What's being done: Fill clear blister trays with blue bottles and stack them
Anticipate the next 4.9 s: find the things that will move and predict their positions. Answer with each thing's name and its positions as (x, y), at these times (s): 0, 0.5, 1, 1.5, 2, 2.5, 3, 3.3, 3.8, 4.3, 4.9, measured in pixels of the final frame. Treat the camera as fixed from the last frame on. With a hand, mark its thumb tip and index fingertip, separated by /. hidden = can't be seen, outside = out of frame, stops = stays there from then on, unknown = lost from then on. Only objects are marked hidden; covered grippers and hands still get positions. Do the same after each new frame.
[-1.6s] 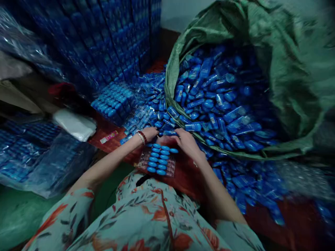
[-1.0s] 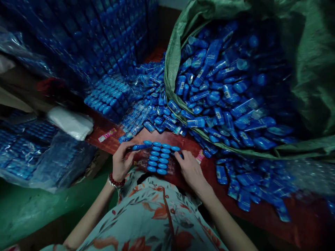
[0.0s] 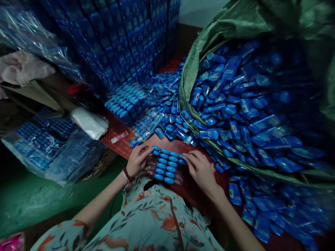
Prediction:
blue bottle: (136, 142) (133, 145) (149, 158) (152, 156) hidden hidden hidden hidden hidden (155, 155) (155, 155)
blue bottle: hidden (172, 118) (197, 182) (185, 206) (181, 207) (192, 176) (183, 167) (182, 165) stops
blue bottle: hidden hidden hidden hidden hidden hidden hidden hidden (170, 130) (145, 160) (151, 160)
blue bottle: hidden hidden hidden hidden hidden hidden hidden hidden (182, 127) (203, 163) (186, 174)
left hand: (148, 154)/(153, 148) (134, 146)/(131, 143) (146, 162)/(151, 155) (153, 163)/(160, 158) (174, 176)/(178, 158) (175, 172)/(179, 155) (175, 172)/(180, 156) (176, 172)/(179, 156) (166, 132)/(171, 130) (140, 165)/(143, 161) (147, 166)/(157, 160)
right hand: (185, 158)/(181, 155) (171, 120)/(170, 117) (201, 169)/(197, 170) (179, 206)/(184, 184) (182, 211)/(180, 193) (191, 178)/(192, 171) (185, 172)/(180, 168) (180, 169)/(177, 167) (182, 131)/(178, 127) (207, 166)/(207, 157) (191, 179)/(186, 171)

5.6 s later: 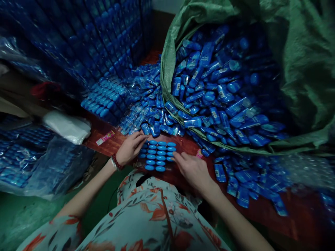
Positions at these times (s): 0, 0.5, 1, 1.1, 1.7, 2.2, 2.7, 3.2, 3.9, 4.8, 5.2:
clear blister tray: hidden hidden hidden hidden hidden hidden hidden hidden hidden (133, 119) (124, 124)
blue bottle: hidden (162, 123) (156, 134) (139, 136) (130, 186) (138, 162) (135, 160) (137, 160) stops
blue bottle: hidden (169, 127) (196, 147) (196, 161) (171, 166) (171, 165) (169, 165) (166, 165) stops
blue bottle: hidden hidden hidden hidden hidden hidden hidden hidden (144, 130) (147, 124) (152, 122)
blue bottle: hidden hidden hidden hidden hidden hidden hidden hidden hidden (169, 128) (177, 169)
left hand: (144, 140)/(150, 136) (160, 134)/(164, 122) (156, 128)/(155, 127) (144, 135)/(142, 127) (131, 192)/(132, 186) (133, 164)/(139, 158) (131, 162)/(135, 158) (132, 162)/(138, 156) (138, 162)/(134, 153) (151, 127)/(150, 127) (149, 129)/(152, 124)
right hand: (175, 157)/(174, 154) (171, 132)/(169, 127) (199, 147)/(198, 144) (197, 161)/(196, 157) (177, 169)/(172, 163) (175, 167)/(173, 162) (176, 167)/(173, 166) (173, 169)/(169, 164) (173, 158)/(173, 155) (171, 130)/(171, 127) (181, 172)/(182, 166)

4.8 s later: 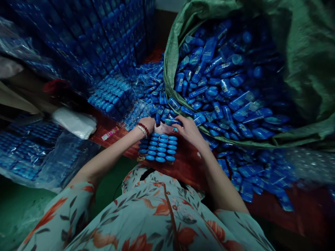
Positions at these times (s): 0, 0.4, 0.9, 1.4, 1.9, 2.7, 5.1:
clear blister tray of blue bottles: (157, 148) (157, 148) (157, 148) (157, 148) (157, 148) (157, 145) (171, 143)
clear blister tray: (137, 115) (129, 119) (127, 141) stops
blue bottle: (151, 120) (156, 118) (154, 126) (130, 164) (139, 158) (142, 152) hidden
blue bottle: (173, 123) (180, 162) (185, 171) (177, 169) (171, 164) (170, 156) hidden
left hand: (155, 123)/(154, 123) (153, 125)/(156, 120) (155, 120)/(156, 115) (132, 168)/(131, 158) (135, 162)/(140, 157) (144, 154)/(139, 139) (150, 150)/(142, 134)
right hand: (175, 125)/(174, 121) (185, 164)/(186, 160) (190, 167)/(186, 164) (181, 174)/(181, 167) (178, 171)/(170, 164) (171, 162)/(171, 149) (178, 137)/(189, 121)

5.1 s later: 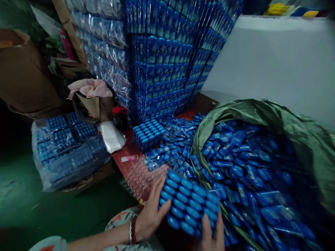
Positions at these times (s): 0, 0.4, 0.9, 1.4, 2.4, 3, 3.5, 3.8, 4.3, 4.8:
clear blister tray of blue bottles: (188, 204) (146, 126) (150, 122) stops
clear blister tray: hidden (163, 193) (163, 193) (170, 194) (178, 212) (182, 220) (171, 209) (171, 209) (172, 211) (172, 198)
clear blister tray: (139, 178) (139, 178) (139, 178) (136, 173) outside outside hidden hidden hidden hidden
left hand: (167, 200)/(164, 177) (138, 131)/(133, 127) (132, 141)/(125, 134) (128, 186)/(122, 176) (166, 200)/(163, 193) (174, 198)/(173, 199) (166, 166)/(170, 157) (159, 172)/(165, 169) (160, 223)/(173, 214) (160, 206)/(170, 199)
right hand: (198, 203)/(212, 190) (158, 117)/(158, 114) (169, 117)/(168, 115) (152, 221)/(161, 190) unknown

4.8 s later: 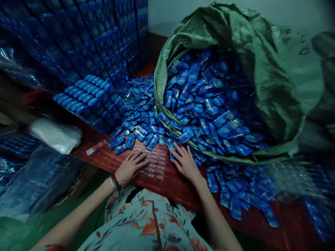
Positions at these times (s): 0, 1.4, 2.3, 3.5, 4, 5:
blue bottle: (139, 135) (137, 146) (146, 149) stops
blue bottle: (171, 147) (164, 149) (154, 151) stops
blue bottle: hidden (138, 134) (138, 134) (137, 135) (145, 152) (147, 154)
blue bottle: hidden hidden (168, 142) (171, 170) (166, 167) (156, 156)
left hand: (144, 171)/(150, 161) (139, 149)/(141, 146) (143, 151)/(149, 149) (140, 140)/(137, 132) (143, 153)/(142, 149) (146, 157)/(153, 151)
right hand: (174, 158)/(170, 149) (173, 160)/(164, 150) (161, 154)/(154, 150) (170, 174)/(170, 166) (169, 168)/(166, 159) (162, 160)/(157, 152)

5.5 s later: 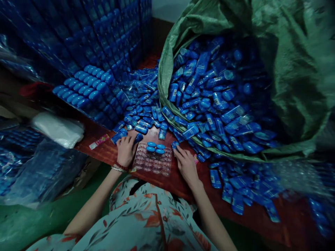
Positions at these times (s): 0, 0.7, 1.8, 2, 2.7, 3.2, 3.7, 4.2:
clear blister tray: (153, 159) (153, 159) (153, 159) (153, 159) (153, 159) (153, 159) (153, 159) (145, 156)
blue bottle: (137, 138) (145, 154) (146, 155) (146, 155) (146, 153) stops
blue bottle: (175, 146) (182, 159) (158, 157) (157, 157) (156, 153) (152, 157) stops
blue bottle: hidden (124, 144) (124, 144) (124, 144) (124, 144) (123, 144) (124, 146) (139, 156)
blue bottle: hidden hidden hidden hidden (177, 137) (171, 140) (172, 149) (176, 156)
left hand: (137, 142)/(136, 134) (138, 158)/(146, 149) (144, 156)/(147, 152) (143, 157)/(148, 153) (142, 157)/(141, 146) (129, 151)/(129, 145) (123, 150)/(121, 145) (135, 163)/(142, 154)
right hand: (178, 156)/(172, 148) (181, 158)/(186, 152) (160, 161)/(157, 162) (163, 160)/(159, 160) (163, 149)/(161, 144) (168, 147)/(165, 145) (171, 149)/(174, 143) (178, 157)/(179, 153)

